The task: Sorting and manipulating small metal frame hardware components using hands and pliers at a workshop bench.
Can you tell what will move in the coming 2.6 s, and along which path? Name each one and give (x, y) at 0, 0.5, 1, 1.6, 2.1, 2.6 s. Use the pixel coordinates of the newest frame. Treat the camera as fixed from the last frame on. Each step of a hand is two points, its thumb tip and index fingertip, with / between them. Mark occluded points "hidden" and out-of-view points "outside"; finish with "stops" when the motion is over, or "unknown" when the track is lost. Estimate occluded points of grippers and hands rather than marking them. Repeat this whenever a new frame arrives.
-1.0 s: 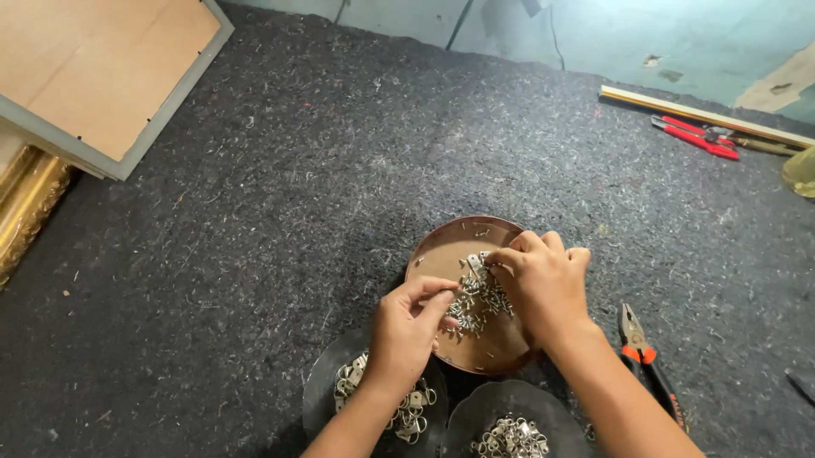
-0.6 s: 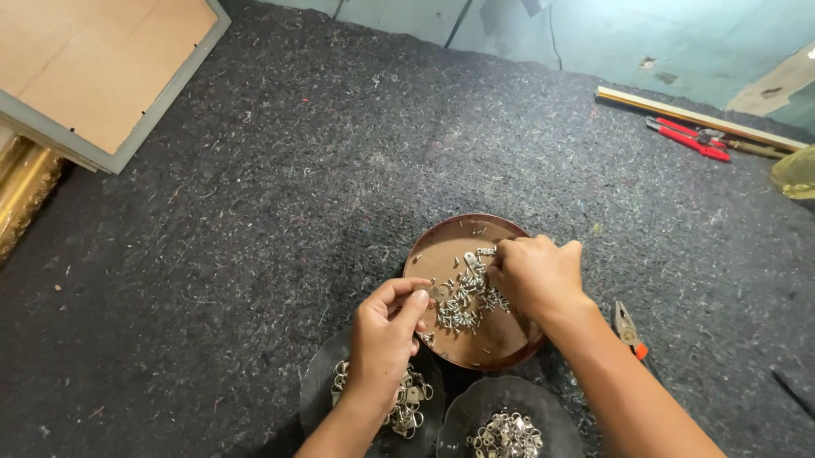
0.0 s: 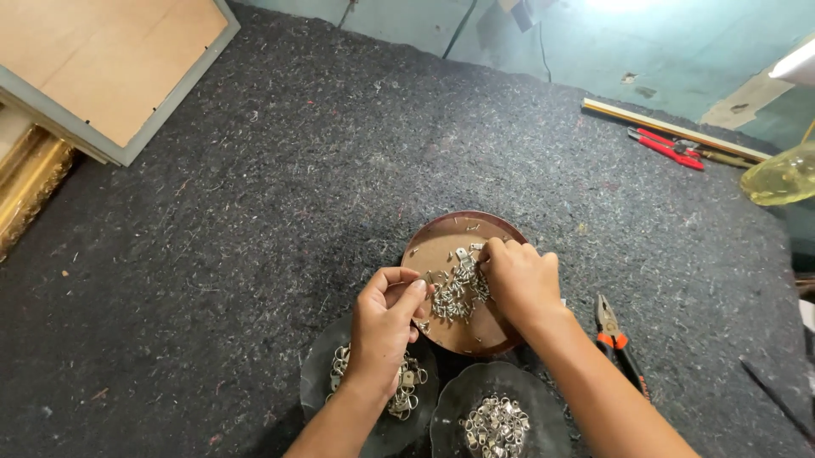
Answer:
small flat metal hanger plate: hidden (498, 350) outside outside outside outside
small metal wire ring: (432, 281) (481, 356) outside outside outside outside
left hand: (422, 286)/(421, 280) (471, 358)/(472, 358) outside outside outside outside
right hand: (494, 261)/(494, 265) (527, 370)/(519, 346) outside outside outside outside

